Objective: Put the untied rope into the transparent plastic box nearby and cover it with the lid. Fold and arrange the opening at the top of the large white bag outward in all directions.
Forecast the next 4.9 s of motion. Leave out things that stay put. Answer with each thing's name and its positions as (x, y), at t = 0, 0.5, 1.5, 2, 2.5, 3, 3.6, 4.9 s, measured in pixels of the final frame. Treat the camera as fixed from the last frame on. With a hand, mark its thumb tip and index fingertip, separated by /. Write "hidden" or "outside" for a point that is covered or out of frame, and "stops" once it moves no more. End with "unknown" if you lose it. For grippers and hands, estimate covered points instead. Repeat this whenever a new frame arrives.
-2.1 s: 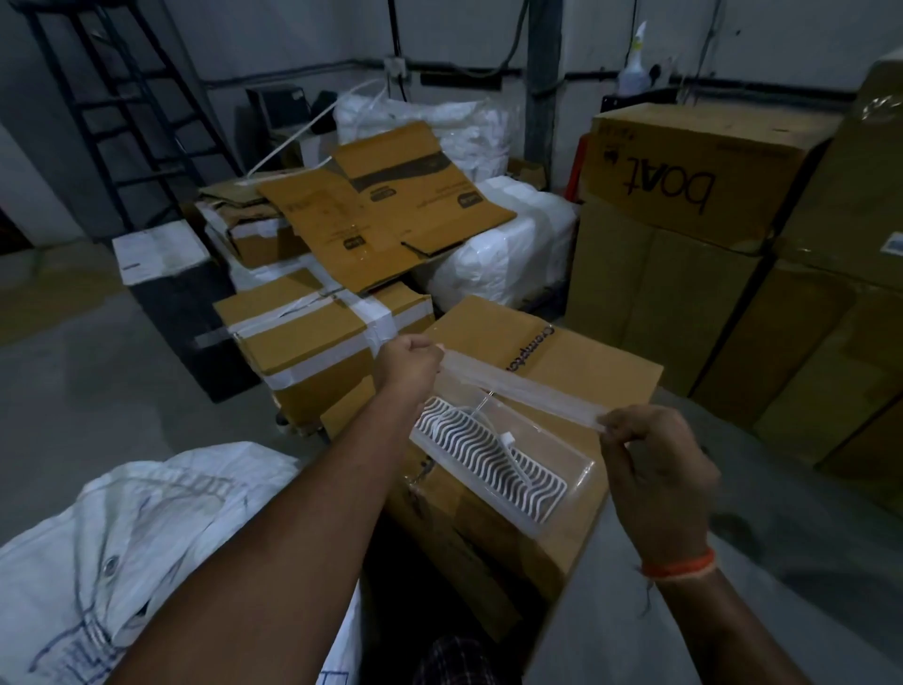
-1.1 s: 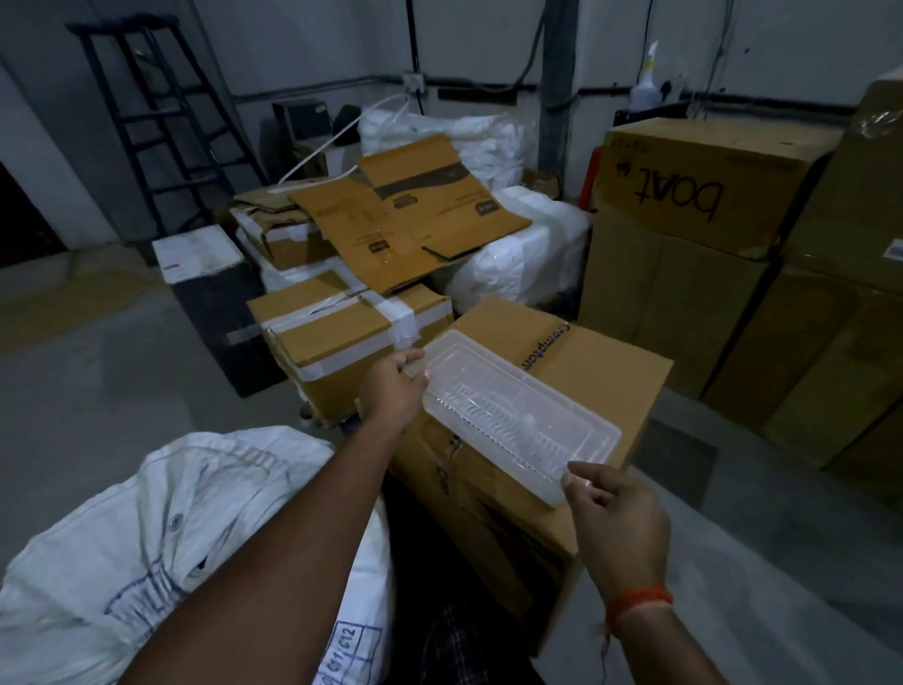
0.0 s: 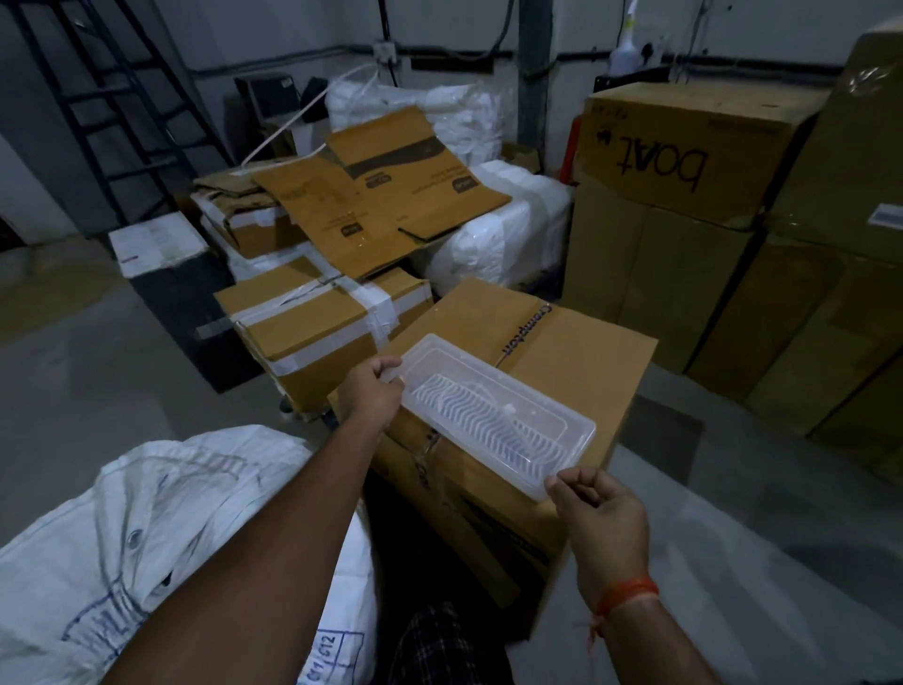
transparent plastic lid: (490, 410) (495, 399) (487, 405) (489, 404) (497, 377) stops
large white woven bag: (169, 551) (169, 551) (169, 551) (169, 551) (169, 551) (169, 551) (104, 673) outside
left hand: (400, 373)/(399, 360) (426, 339)/(436, 332) (458, 410)/(447, 399) (458, 415)/(447, 405) (315, 500)/(311, 490) (69, 670)/(58, 652) (47, 625)/(35, 606) outside
right hand: (549, 479)/(555, 482) (579, 423)/(576, 417) (517, 391)/(502, 378) (518, 396)/(504, 385) (391, 469)/(381, 451) (155, 623)/(141, 606) (119, 575)/(107, 559) outside/(166, 662)

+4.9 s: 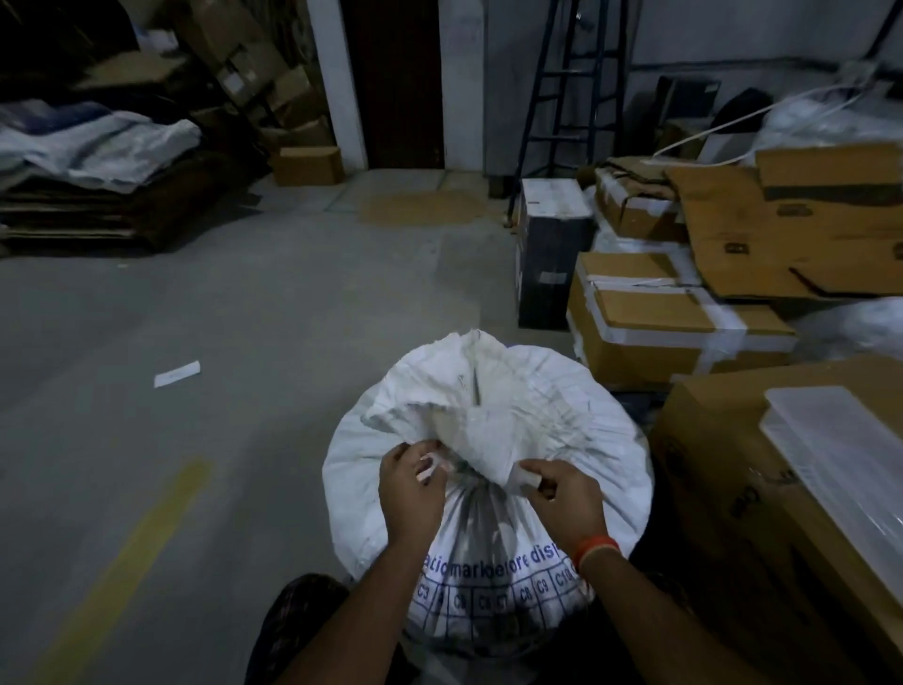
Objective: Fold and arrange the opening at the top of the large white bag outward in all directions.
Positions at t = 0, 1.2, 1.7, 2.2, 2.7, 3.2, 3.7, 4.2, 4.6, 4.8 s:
left hand: (441, 468)/(441, 445) (427, 425)/(427, 408) (439, 452)/(427, 409) (430, 464)/(422, 419) (372, 506)/(365, 458) (379, 532)/(366, 484) (451, 587)/(454, 503) (442, 565)/(455, 516) (452, 607)/(459, 566) (466, 643)/(484, 609)
right hand: (528, 491)/(523, 468) (602, 434)/(597, 416) (560, 459)/(559, 421) (573, 465)/(571, 433) (626, 485)/(629, 451) (632, 519)/(639, 485) (551, 573)/(559, 497) (542, 582)/(513, 526) (546, 603)/(516, 567) (534, 621)/(513, 594)

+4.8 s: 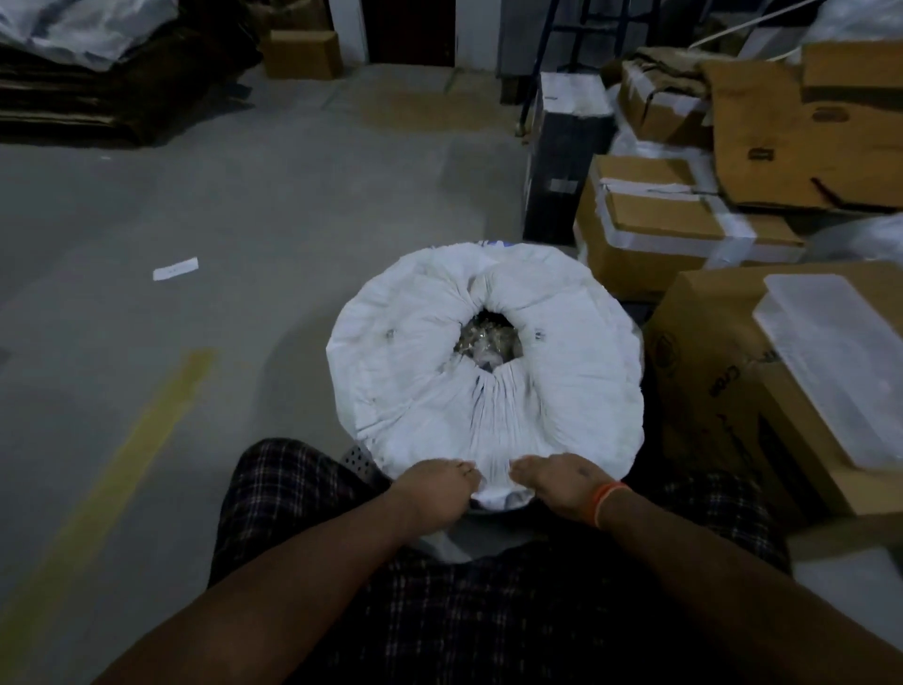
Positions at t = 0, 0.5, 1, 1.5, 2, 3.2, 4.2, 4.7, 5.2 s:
large white woven bag: (485, 379) (487, 385) (488, 363) (492, 362) (499, 363) (489, 356) (490, 369) (492, 365) (490, 360)
left hand: (461, 493)/(478, 471) (484, 500)/(484, 461) (443, 297)/(452, 282) (435, 296)/(437, 285) (418, 287)/(414, 279) (392, 328)/(374, 330) (371, 369)/(373, 355) (441, 479)/(459, 385) (455, 433)/(457, 415)
right hand: (523, 479)/(505, 460) (530, 493)/(500, 449) (552, 295)/(545, 283) (561, 297)/(547, 278) (601, 297)/(593, 277) (600, 328)/(611, 325) (639, 372)/(624, 347) (518, 452)/(522, 372) (494, 464)/(491, 410)

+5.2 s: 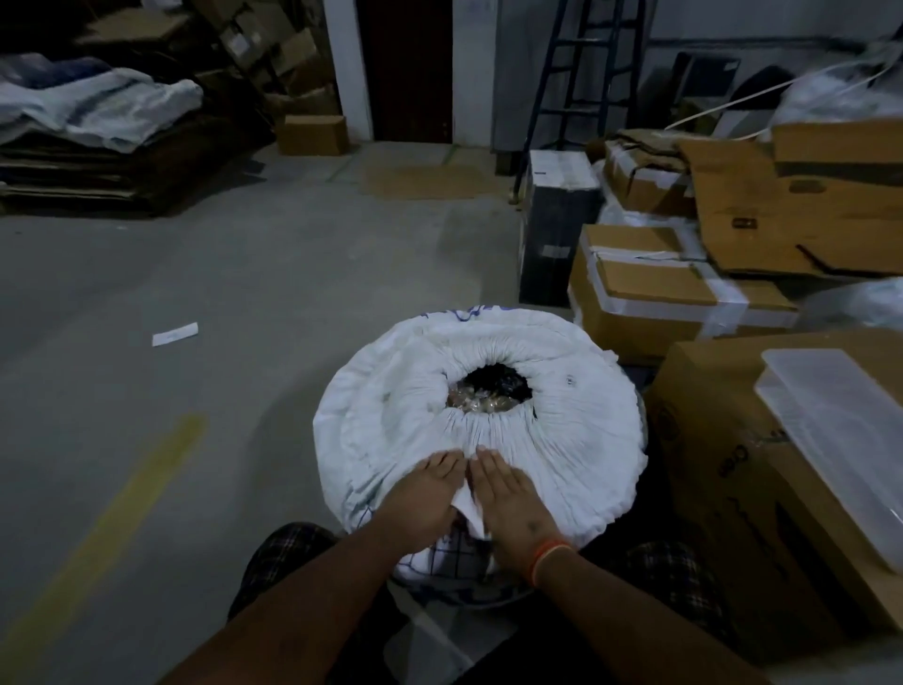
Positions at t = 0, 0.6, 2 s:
large white woven bag: (480, 431) (488, 454) (487, 431)
left hand: (442, 514)/(446, 491) (429, 581)/(448, 566) (422, 385)/(413, 366)
right hand: (486, 549)/(482, 486) (537, 583)/(519, 567) (555, 363)/(549, 355)

